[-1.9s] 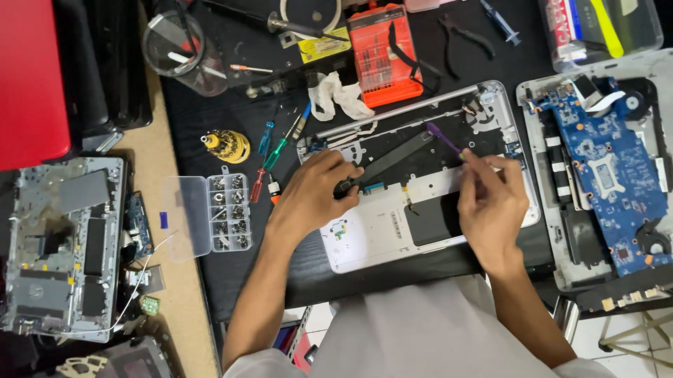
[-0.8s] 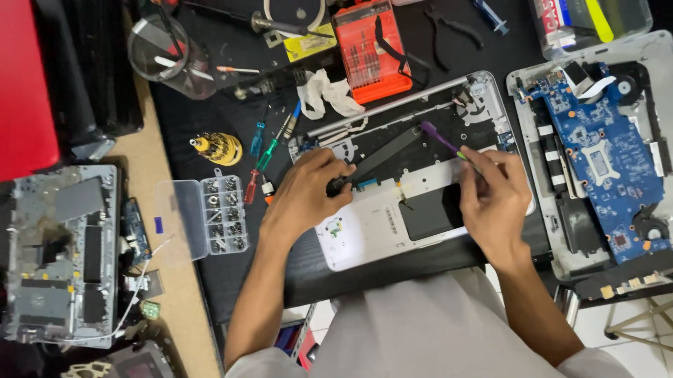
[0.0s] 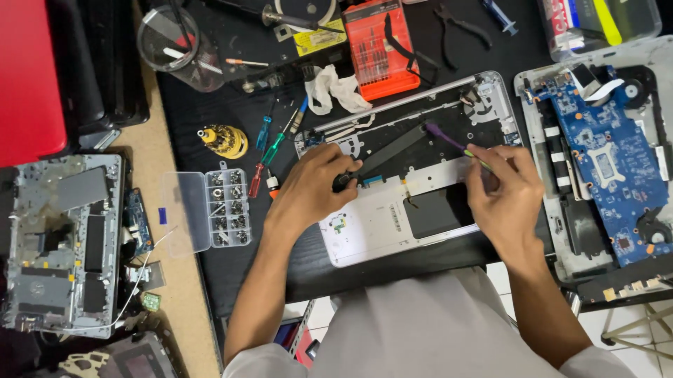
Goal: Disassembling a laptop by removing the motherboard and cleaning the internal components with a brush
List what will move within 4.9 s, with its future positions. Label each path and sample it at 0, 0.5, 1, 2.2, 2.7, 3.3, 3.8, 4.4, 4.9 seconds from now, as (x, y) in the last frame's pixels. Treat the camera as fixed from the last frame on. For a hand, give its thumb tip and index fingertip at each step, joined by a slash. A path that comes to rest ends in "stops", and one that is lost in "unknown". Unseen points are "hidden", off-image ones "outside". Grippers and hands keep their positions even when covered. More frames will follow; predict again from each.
purple toothbrush: (465, 151) (387, 190) (418, 154) (406, 167) (408, 170) (421, 189) (423, 195) (502, 139) (468, 145)
long black plastic strip: (384, 154) (386, 152) (373, 162) (334, 194) (341, 193) (343, 195) (393, 178) (408, 151) (390, 145)
left hand: (355, 180)/(353, 172) (345, 192)/(348, 171) (341, 191)/(355, 168) (345, 203)/(323, 193) (357, 197)/(347, 186) (352, 182)/(352, 183) (370, 170)/(387, 170) (354, 165)/(359, 155) (351, 165)/(352, 162)
right hand: (480, 160)/(474, 146) (401, 193)/(394, 184) (428, 160)/(422, 149) (386, 181)/(389, 156) (409, 179)/(396, 165) (443, 185)/(437, 161) (420, 170)/(409, 164) (475, 135)/(473, 135) (475, 156)/(475, 142)

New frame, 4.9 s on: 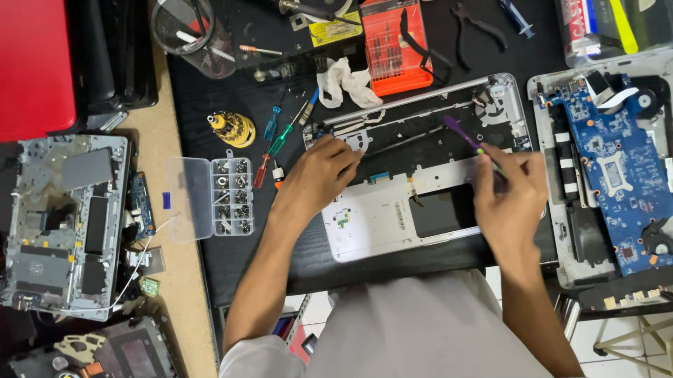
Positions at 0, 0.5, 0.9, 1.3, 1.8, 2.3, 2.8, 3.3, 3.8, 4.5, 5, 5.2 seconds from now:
purple toothbrush: (477, 148) (451, 160) (454, 154) (468, 150) (471, 144) (409, 161) (412, 155) (431, 147) (459, 136) (442, 135) (408, 156) (402, 152)
long black plastic strip: (400, 144) (405, 143) (404, 141) (402, 139) (405, 137) (406, 140) (406, 138) (404, 137) (394, 146) (386, 152) stops
left hand: (359, 162)/(361, 158) (360, 161)/(359, 164) (359, 162)/(358, 164) (358, 163)/(362, 161) (359, 161)/(365, 149) (360, 158)/(364, 152) (362, 159)/(361, 162) (359, 160)/(365, 149) (356, 168)/(358, 153) (345, 181)/(349, 155) stops
right hand: (484, 159)/(484, 146) (463, 169)/(463, 157) (463, 165)/(463, 151) (470, 164)/(469, 147) (504, 153)/(485, 135) (450, 166)/(413, 152) (436, 157)/(418, 153) (465, 160)/(435, 140) (488, 146)/(458, 133) (458, 146)/(441, 142) (424, 162)/(410, 157) (410, 158)/(400, 155)

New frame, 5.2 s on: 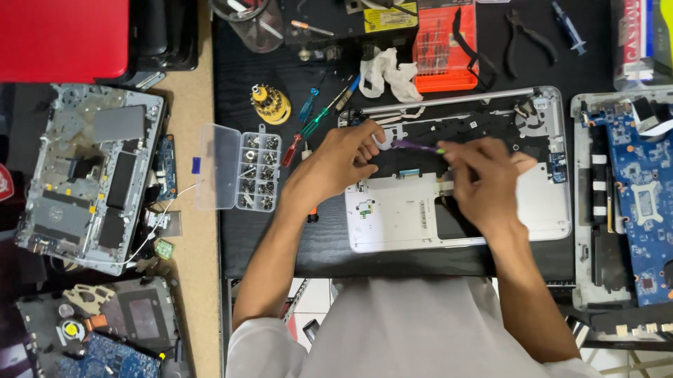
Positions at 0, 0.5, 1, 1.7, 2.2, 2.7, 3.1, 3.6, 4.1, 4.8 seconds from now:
purple toothbrush: (439, 150) (454, 144) (426, 157) (412, 148) (416, 140) (423, 148) (421, 152) (432, 143) (435, 141) (441, 146)
left hand: (374, 173)/(383, 142) (375, 171)/(381, 149) (375, 172)/(380, 147) (367, 176)/(375, 144) (372, 177)/(374, 146) (372, 173)/(378, 143) (373, 173)/(378, 144) (374, 171)/(380, 157) stops
right hand: (445, 158)/(436, 153) (454, 154)/(452, 146) (436, 152)/(433, 150) (415, 148)/(417, 145) (422, 139)/(422, 134) (429, 147)/(427, 144) (430, 144)/(430, 142) (436, 142)/(438, 138) (440, 140)/(441, 133) (448, 140)/(450, 133)

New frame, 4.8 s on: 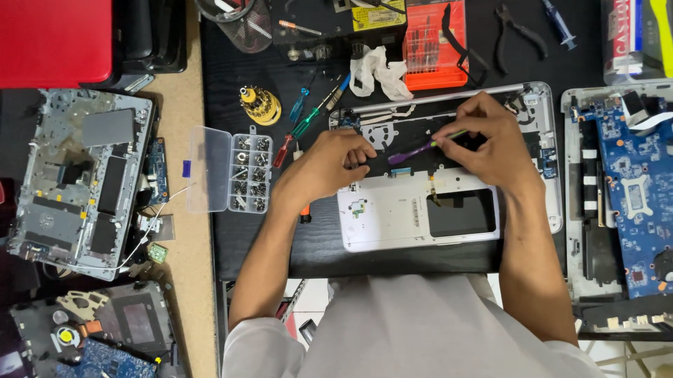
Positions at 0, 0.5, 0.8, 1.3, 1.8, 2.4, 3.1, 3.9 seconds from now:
purple toothbrush: (432, 145) (448, 134) (445, 127) (514, 95) (438, 149) (438, 138) (458, 141) (458, 142)
left hand: (367, 172)/(372, 159) (374, 170)/(373, 155) stops
right hand: (439, 139)/(441, 132) (450, 136)/(454, 122) (450, 130)/(453, 117) (519, 96)/(523, 91) (442, 145)/(444, 136) (441, 145)/(442, 136) (456, 148)/(459, 131) (456, 142)/(463, 132)

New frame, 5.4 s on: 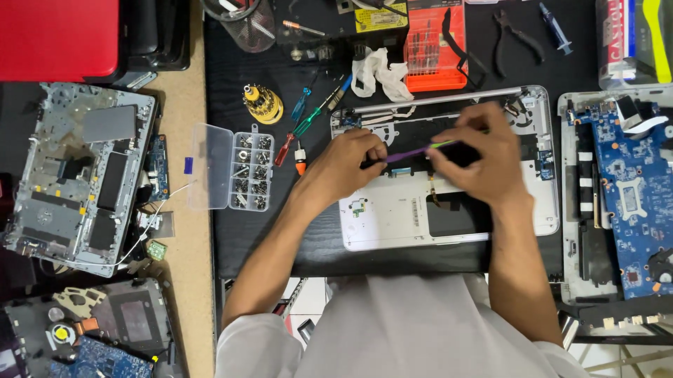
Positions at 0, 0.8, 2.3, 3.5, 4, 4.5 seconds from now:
purple toothbrush: (431, 147) (449, 145) (489, 141) (422, 152) (418, 154) (480, 141)
left hand: (381, 168)/(382, 160) (383, 166)/(383, 163) (384, 165)/(383, 163) (398, 161)/(396, 142) (397, 162)/(395, 143) (387, 157)/(400, 149)
right hand: (432, 147)/(439, 139) (448, 147)/(455, 134) (489, 141)/(497, 129) (429, 147)/(430, 138) (417, 152)/(424, 143) (476, 136)/(483, 130)

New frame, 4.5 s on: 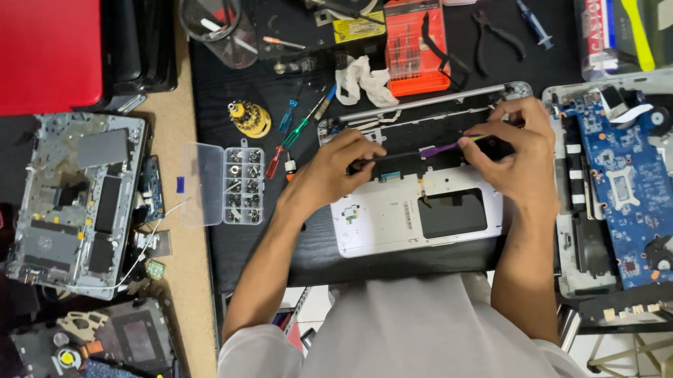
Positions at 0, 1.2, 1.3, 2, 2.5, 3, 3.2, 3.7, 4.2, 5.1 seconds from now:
purple toothbrush: (464, 142) (492, 138) (500, 137) (501, 127) (496, 133) (501, 132) (505, 130) (499, 133) (509, 130) (495, 133)
left hand: (374, 164)/(385, 155) (362, 162)/(368, 160) (363, 162)/(366, 161) (370, 157)/(379, 141) (369, 156)/(376, 143) stops
right hand: (460, 137)/(467, 131) (494, 128)/(505, 131) (503, 128)/(514, 131) (498, 121)/(513, 117) (496, 127)/(509, 124) (497, 125)/(509, 121) (502, 122)/(514, 119) (499, 126)/(513, 122) (507, 124)/(521, 121) (494, 122)/(502, 120)

